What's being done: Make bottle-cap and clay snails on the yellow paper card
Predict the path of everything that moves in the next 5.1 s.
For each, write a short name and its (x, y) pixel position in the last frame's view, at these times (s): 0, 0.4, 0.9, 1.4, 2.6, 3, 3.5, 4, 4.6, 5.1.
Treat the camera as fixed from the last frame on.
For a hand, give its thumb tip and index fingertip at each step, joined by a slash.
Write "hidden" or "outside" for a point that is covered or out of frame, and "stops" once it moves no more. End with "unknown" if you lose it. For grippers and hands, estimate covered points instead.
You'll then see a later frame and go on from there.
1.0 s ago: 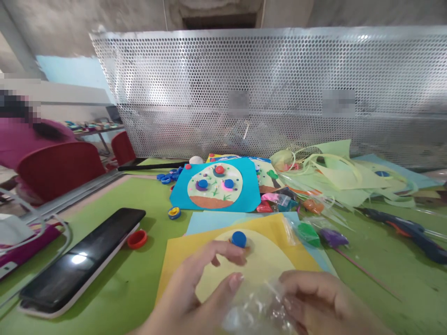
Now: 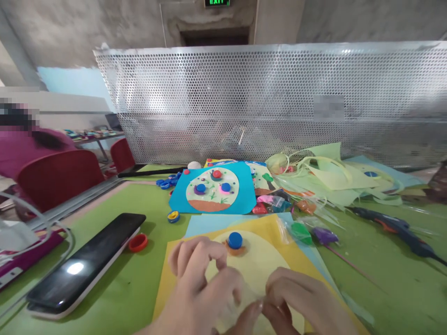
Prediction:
clear plastic bag of white clay: (257, 305) (255, 295) (249, 270) (256, 264) (253, 254) (256, 276) (257, 278) (252, 270) (257, 283) (253, 269)
left hand: (240, 280)/(237, 293) (250, 293)/(253, 301) (236, 268)/(242, 283) (228, 261)/(232, 280) (228, 260)/(234, 266) (238, 281)/(251, 289) (232, 276)/(248, 304) (231, 272)/(265, 269) (238, 282)/(263, 292) (239, 273)/(245, 273)
right hand: (263, 297)/(280, 326) (266, 285)/(274, 306) (250, 269)/(271, 293) (262, 272)/(273, 301) (260, 264)/(258, 259) (265, 302)/(269, 281) (262, 283)/(264, 300) (270, 255)/(273, 281) (264, 280)/(277, 280) (263, 259)/(265, 269)

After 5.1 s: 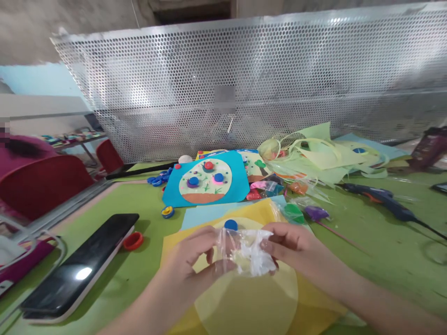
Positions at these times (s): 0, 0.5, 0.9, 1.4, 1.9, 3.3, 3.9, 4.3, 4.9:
clear plastic bag of white clay: (246, 252) (250, 263) (248, 271) (248, 269) (248, 269) (253, 270) (272, 200) (269, 198) (269, 203)
small white clay piece: hidden hidden hidden hidden hidden hidden (205, 228) (223, 239) (223, 234)
left hand: (232, 258)/(238, 257) (241, 269)/(261, 262) (234, 267)/(249, 279) (231, 265)/(249, 278) (230, 266)/(260, 257) (250, 266)/(250, 278) (220, 227)/(212, 240) (222, 230)/(229, 232) (229, 237)/(236, 236)
right hand: (254, 242)/(258, 250) (253, 268)/(271, 262) (249, 277)/(269, 265) (251, 272)/(268, 265) (251, 267)/(268, 264) (250, 271)/(267, 266) (276, 206)/(278, 211) (282, 205)/(270, 197) (293, 205)/(270, 191)

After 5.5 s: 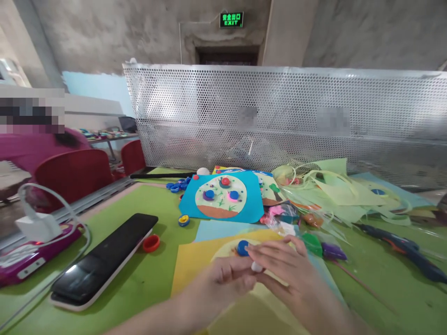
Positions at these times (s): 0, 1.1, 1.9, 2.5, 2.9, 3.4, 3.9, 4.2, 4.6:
small white clay piece: (256, 267) (261, 286) (251, 277) (264, 274) (232, 242) (199, 208) (212, 222) (212, 227) hidden
left hand: (266, 277)/(280, 272) (262, 280)/(266, 301) (261, 281)/(253, 283) (258, 279)/(271, 274) (271, 292)/(282, 271) (200, 199)/(204, 203) (217, 219)/(215, 216) (217, 222)/(215, 221) (208, 216)/(207, 214)

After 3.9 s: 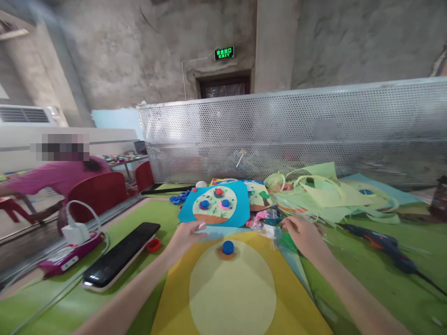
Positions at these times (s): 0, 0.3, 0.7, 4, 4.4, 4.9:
small white clay piece: (203, 226) (202, 230) hidden (178, 244) stops
clear plastic bag of red clay: hidden hidden hidden (251, 217) (239, 213) (230, 237)
left hand: (208, 224)/(207, 222) (208, 227)/(208, 226) (201, 222)/(201, 220) (178, 224)/(178, 217) (217, 228)/(222, 225) (229, 254)/(227, 263)
right hand: (283, 220)/(284, 226) (276, 223)/(280, 230) (272, 230)/(266, 221) (248, 214)/(250, 213) (248, 200)/(245, 202) (224, 246)/(239, 263)

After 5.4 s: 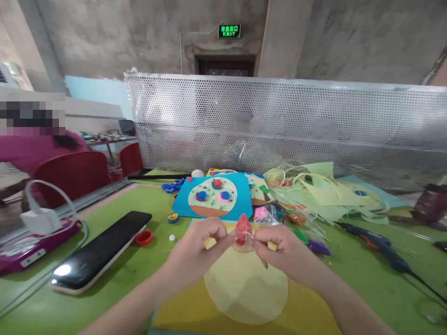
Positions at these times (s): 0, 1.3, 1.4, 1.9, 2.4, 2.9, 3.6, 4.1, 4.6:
clear plastic bag of red clay: (243, 233) (259, 241) (259, 241) (267, 238) (263, 236) (267, 234) (266, 235) (244, 269) (238, 277)
red clay piece: hidden hidden hidden (226, 244) (231, 249) (214, 218) (219, 226) (216, 219) (217, 228)
left hand: (230, 235)/(217, 248) (231, 240)/(217, 194) (231, 240)/(220, 196) (231, 239)/(206, 186) (237, 255)/(229, 211) (219, 219)/(221, 203) (217, 222)/(218, 226) (221, 214)/(221, 217) (226, 217)/(227, 222)
right hand: (246, 240)/(268, 263) (240, 254)/(241, 255) (241, 253)/(243, 253) (247, 248)/(251, 246) (241, 256)/(249, 244) (250, 251)/(249, 234) (249, 253)/(249, 239) (231, 282)/(231, 258) (249, 222)/(240, 215)

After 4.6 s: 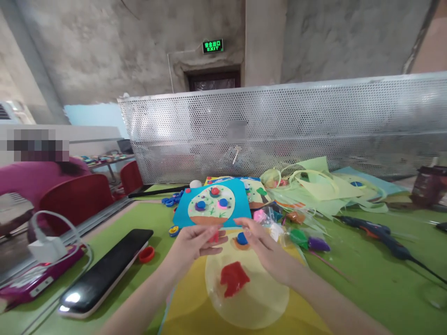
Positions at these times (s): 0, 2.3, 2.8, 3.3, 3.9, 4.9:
red clay piece: (213, 237) hidden hidden (248, 267) (212, 236) (215, 246)
right hand: (242, 228)/(235, 222) (242, 225)/(227, 206) (237, 234)/(233, 209) (273, 199)/(268, 188) (278, 197)/(234, 192) (217, 255)/(219, 273)

